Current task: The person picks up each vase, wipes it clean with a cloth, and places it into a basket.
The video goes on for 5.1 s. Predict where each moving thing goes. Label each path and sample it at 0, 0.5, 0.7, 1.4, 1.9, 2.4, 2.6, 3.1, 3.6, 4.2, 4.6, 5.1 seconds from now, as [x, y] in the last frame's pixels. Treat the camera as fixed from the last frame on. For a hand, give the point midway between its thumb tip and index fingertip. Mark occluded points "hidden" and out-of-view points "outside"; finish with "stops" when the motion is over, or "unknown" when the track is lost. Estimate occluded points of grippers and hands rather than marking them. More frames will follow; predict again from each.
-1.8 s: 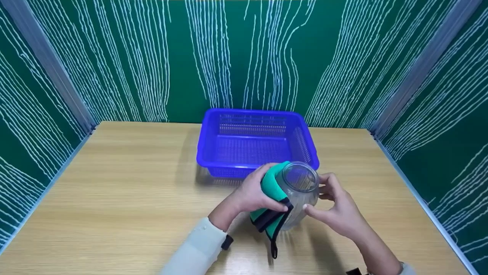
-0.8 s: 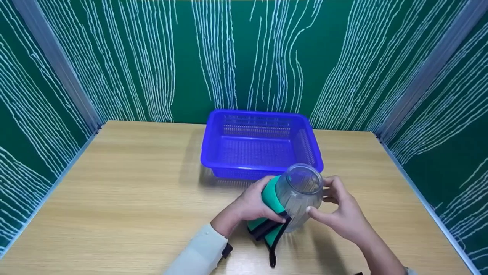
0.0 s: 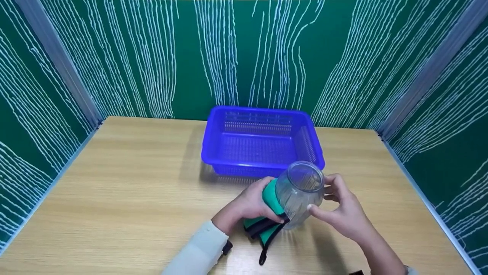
green cloth with black trim: [268, 215] [268, 216] [267, 217] [266, 218] [267, 213] [272, 205] [273, 202] [278, 201] [278, 201] [273, 206] [272, 209] [269, 212]
left hand: [292, 200] [292, 202] [291, 203] [290, 206] [291, 196] [293, 184] [295, 180] [301, 179] [300, 181] [296, 188] [295, 192] [294, 196]

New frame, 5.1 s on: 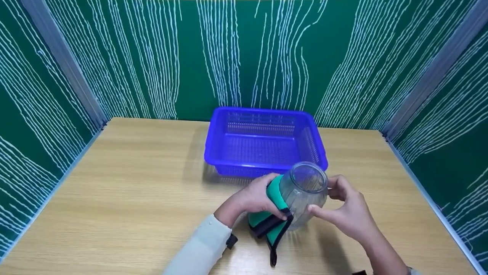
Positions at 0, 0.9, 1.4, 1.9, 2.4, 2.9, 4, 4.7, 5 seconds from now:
green cloth with black trim: [271, 212] [269, 216] [268, 218] [267, 214] [273, 205] stops
left hand: [297, 197] [294, 203] [292, 205] [293, 197] [294, 184] [300, 179] [305, 179] [302, 182] [301, 185]

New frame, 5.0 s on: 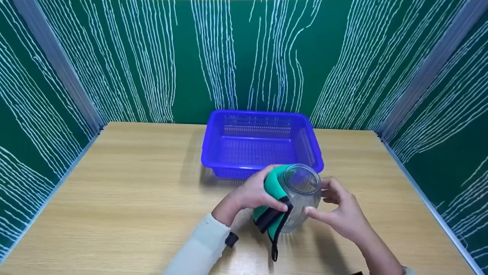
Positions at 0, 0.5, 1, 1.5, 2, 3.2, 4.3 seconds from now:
green cloth with black trim: [273, 205] [269, 210] [267, 213] [264, 217] [263, 218] [263, 211] [271, 200]
left hand: [297, 186] [294, 191] [292, 196] [290, 202] [289, 206] [286, 193] [295, 178]

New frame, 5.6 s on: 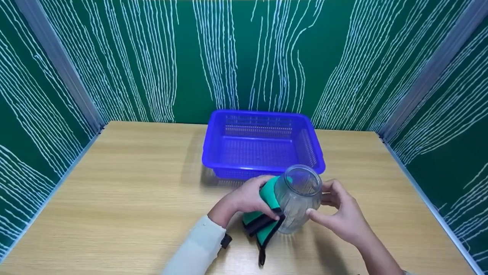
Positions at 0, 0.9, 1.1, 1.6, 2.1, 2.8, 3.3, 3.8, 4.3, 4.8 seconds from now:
green cloth with black trim: [265, 212] [262, 219] [262, 219] [259, 218] [265, 212] [268, 203] [270, 201] [273, 202] [271, 204] [267, 208]
left hand: [292, 198] [289, 207] [289, 208] [288, 205] [289, 195] [291, 183] [294, 179] [298, 182] [295, 186] [292, 192]

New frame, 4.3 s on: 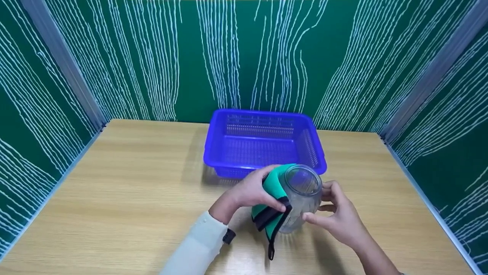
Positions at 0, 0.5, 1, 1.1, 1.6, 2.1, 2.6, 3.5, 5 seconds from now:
green cloth with black trim: [272, 203] [269, 208] [265, 214] [264, 216] [262, 219] [260, 218] [267, 208] [272, 201] [263, 217]
left hand: [297, 186] [293, 192] [291, 201] [290, 203] [289, 209] [287, 206] [290, 190] [296, 184] [290, 206]

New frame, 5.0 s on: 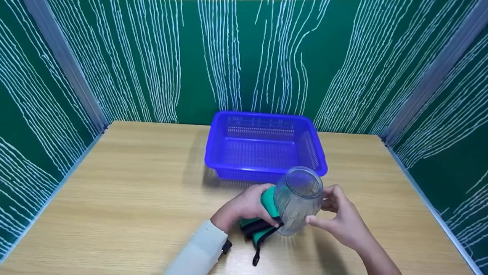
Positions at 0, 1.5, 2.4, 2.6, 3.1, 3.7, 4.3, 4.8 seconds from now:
green cloth with black trim: [264, 219] [267, 208] [273, 203] [273, 202] [275, 202] [274, 204] [269, 211] [267, 215]
left hand: [291, 208] [290, 189] [298, 181] [299, 180] [301, 182] [298, 186] [294, 194] [293, 201]

